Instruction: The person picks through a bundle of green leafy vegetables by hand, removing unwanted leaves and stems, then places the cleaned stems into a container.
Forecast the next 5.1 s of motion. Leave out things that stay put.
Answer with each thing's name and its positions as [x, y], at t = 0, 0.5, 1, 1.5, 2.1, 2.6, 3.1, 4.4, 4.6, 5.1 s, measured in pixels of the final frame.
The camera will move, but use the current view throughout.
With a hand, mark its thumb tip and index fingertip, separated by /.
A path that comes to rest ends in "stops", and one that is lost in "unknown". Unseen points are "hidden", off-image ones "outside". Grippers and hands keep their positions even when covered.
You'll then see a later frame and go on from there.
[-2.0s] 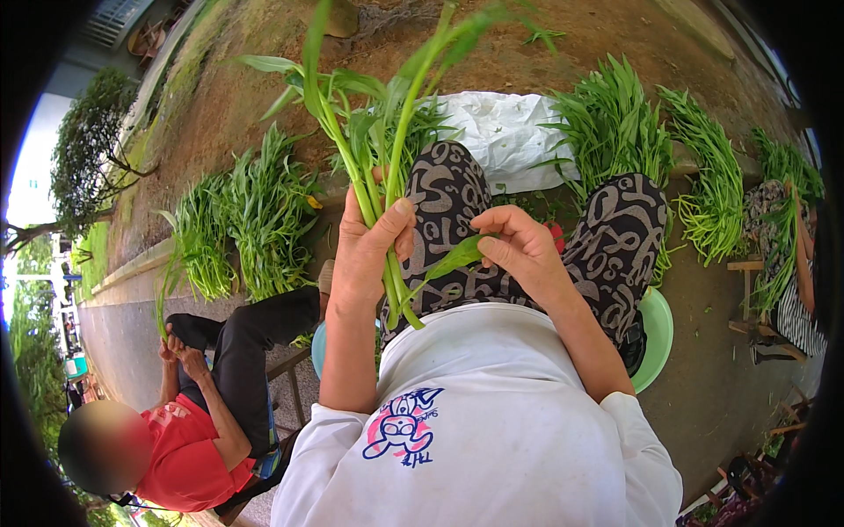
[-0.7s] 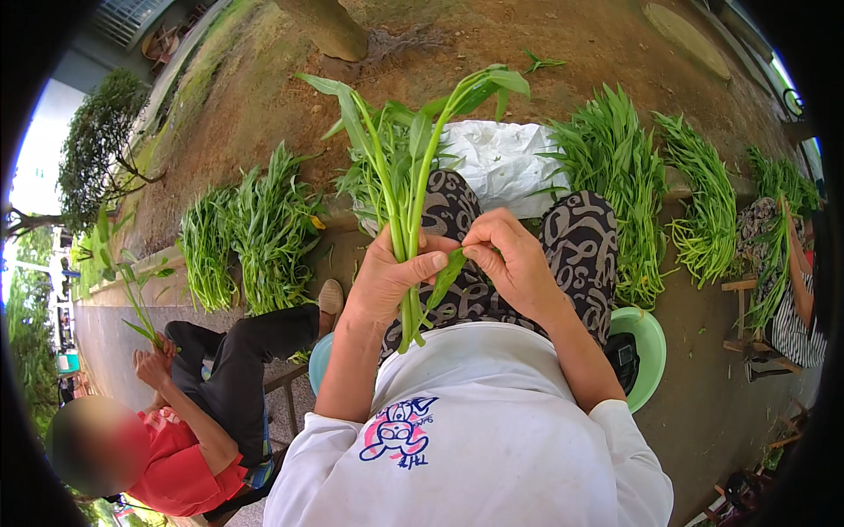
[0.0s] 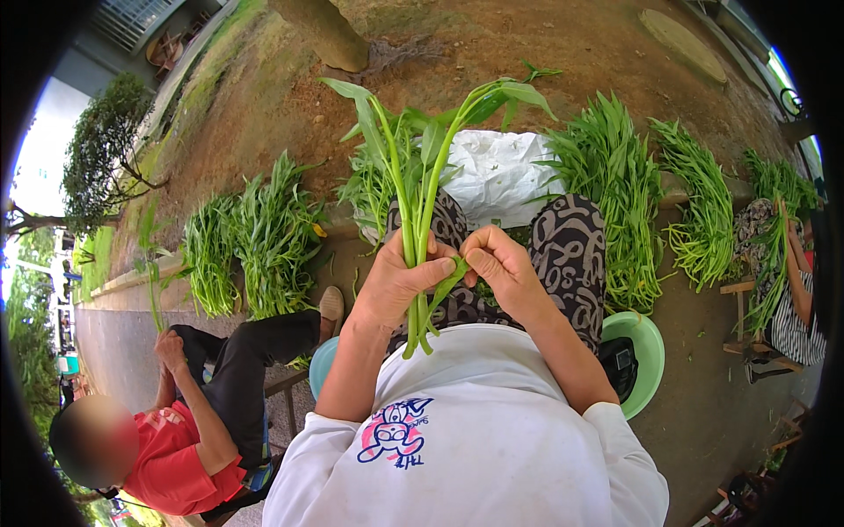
bunch of water spinach stalks: [415, 211] [421, 212] [417, 214] [417, 218] [422, 214] [413, 217] [395, 213] [345, 201] stops
left hand: [452, 265]/[435, 247] [456, 269]/[440, 250] [451, 270]/[436, 250] [454, 273]/[440, 251] [457, 273]/[442, 251] [447, 245]/[435, 242] [428, 236]/[419, 232] [375, 204]/[376, 209] [370, 204]/[367, 208] [381, 212]/[377, 213]
right hand: [468, 253]/[469, 258] [465, 258]/[471, 257] [468, 267]/[463, 254] [461, 272]/[465, 264] [467, 269]/[463, 272] [473, 267]/[468, 260] [459, 284]/[449, 279] [473, 283]/[467, 281] [487, 269]/[484, 264] [471, 270]/[463, 256]

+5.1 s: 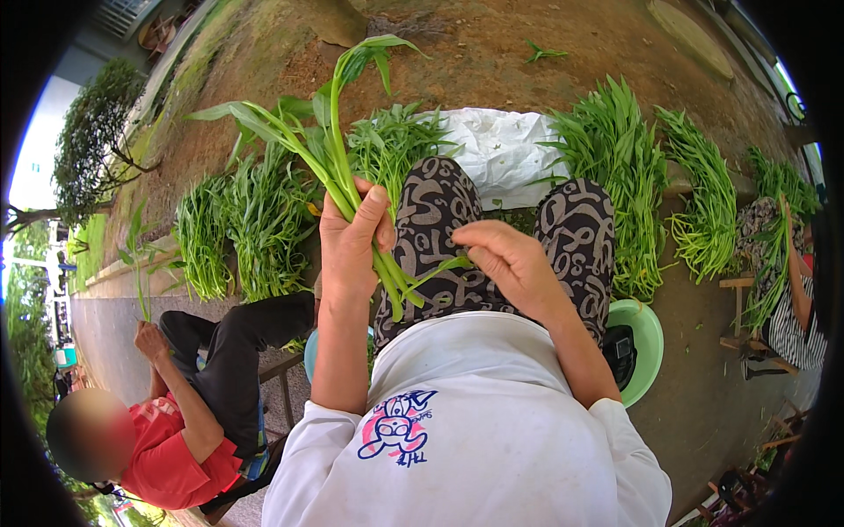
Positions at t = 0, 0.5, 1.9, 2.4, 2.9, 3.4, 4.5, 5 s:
bunch of water spinach stalks: [339, 180] [340, 183] [347, 183] [356, 187] [342, 185] [356, 192] [360, 189] [367, 191]
left hand: [376, 190]/[372, 191] [378, 191]/[371, 191] [388, 191]/[379, 189] [396, 192]/[384, 191] [383, 188]/[372, 189] [391, 192]/[384, 190] [400, 189]/[395, 192] [404, 191]/[398, 192]
right hand: [473, 254]/[465, 239] [467, 282]/[461, 276] [464, 281]/[463, 276] [465, 283]/[466, 278] [464, 270]/[465, 265] [472, 282]/[471, 281] [470, 285]/[465, 280] [477, 286]/[477, 278]

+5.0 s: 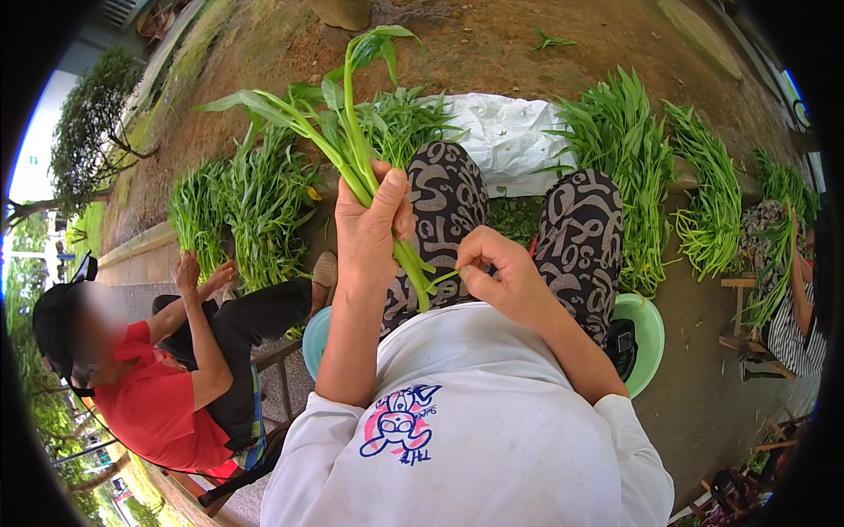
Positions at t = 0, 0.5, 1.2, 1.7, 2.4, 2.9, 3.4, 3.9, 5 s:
left hand: [394, 171]/[388, 173] [400, 174]/[389, 174] [378, 166]/[394, 170] [372, 167]/[385, 168] unknown
right hand: [468, 272]/[468, 263] [462, 277]/[451, 263] [463, 281]/[460, 273] [499, 237]/[501, 226] [463, 277]/[457, 266] [461, 285]/[459, 278] [472, 278]/[469, 272] [497, 237]/[500, 230] [481, 262]/[480, 260]

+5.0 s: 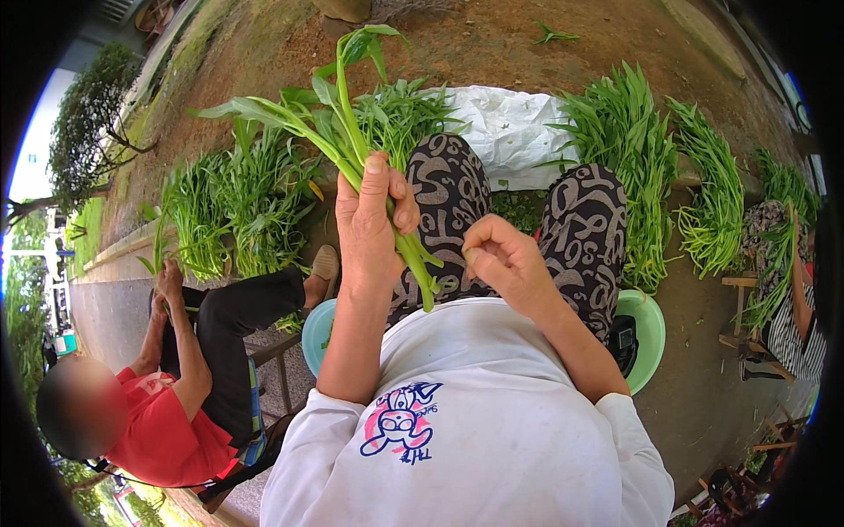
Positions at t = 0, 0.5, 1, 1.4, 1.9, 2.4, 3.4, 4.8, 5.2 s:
bunch of water spinach stalks: [353, 161] [354, 161] [354, 159] [353, 158] [347, 155] [297, 157] [356, 125] [377, 153] hidden
left hand: [371, 158]/[388, 160] [373, 154]/[384, 163] [374, 152]/[382, 165] [373, 150]/[382, 163] [365, 149]/[379, 154] [314, 159]/[324, 161] [372, 138]/[370, 139] [381, 193]/[371, 170] [408, 179]/[398, 166]
right hand: [471, 258]/[471, 255] [475, 262]/[468, 250] [448, 286]/[444, 275] [444, 283]/[448, 277] [452, 278]/[452, 275] [512, 204]/[510, 207] [511, 225]/[514, 223] stops

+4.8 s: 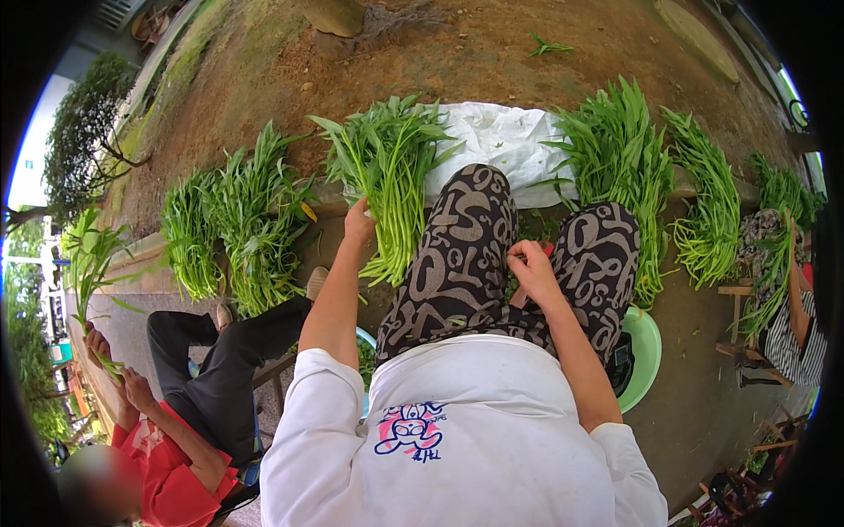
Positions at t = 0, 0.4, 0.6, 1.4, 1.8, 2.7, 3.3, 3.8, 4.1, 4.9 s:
left hand: [374, 220]/[363, 196] [403, 208]/[392, 194] [472, 250]/[469, 232] [468, 287]/[463, 280] [463, 326]/[480, 307] [427, 189]/[416, 170] [421, 186]/[411, 167] [427, 198]/[423, 178] [447, 235]/[447, 213] [441, 211]/[436, 183]
right hand: [509, 260]/[511, 255] [508, 256]/[510, 252] [511, 253]/[511, 248] [531, 228]/[523, 226] [527, 230]/[518, 228] [521, 234]/[512, 233] [520, 232]/[509, 234] [515, 237]/[507, 235] [517, 243]/[509, 236] [526, 233]/[517, 227]

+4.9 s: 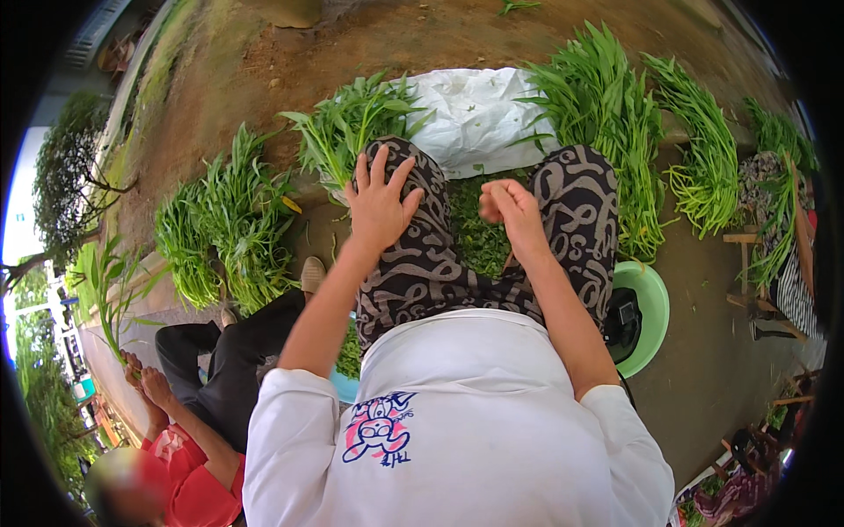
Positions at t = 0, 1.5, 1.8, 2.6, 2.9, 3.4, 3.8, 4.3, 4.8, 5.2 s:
left hand: [407, 180]/[398, 154] [390, 187]/[390, 168] [392, 191]/[392, 171] [389, 198]/[389, 177] [389, 198]/[388, 178] stops
right hand: [497, 190]/[487, 186] [565, 252]/[576, 238] [571, 246]/[584, 233] [574, 250]/[582, 236] [574, 248]/[589, 229] [576, 252]/[585, 238] [573, 249]/[591, 230] [573, 250]/[583, 240] [575, 247]/[597, 225] [574, 245]/[593, 226]

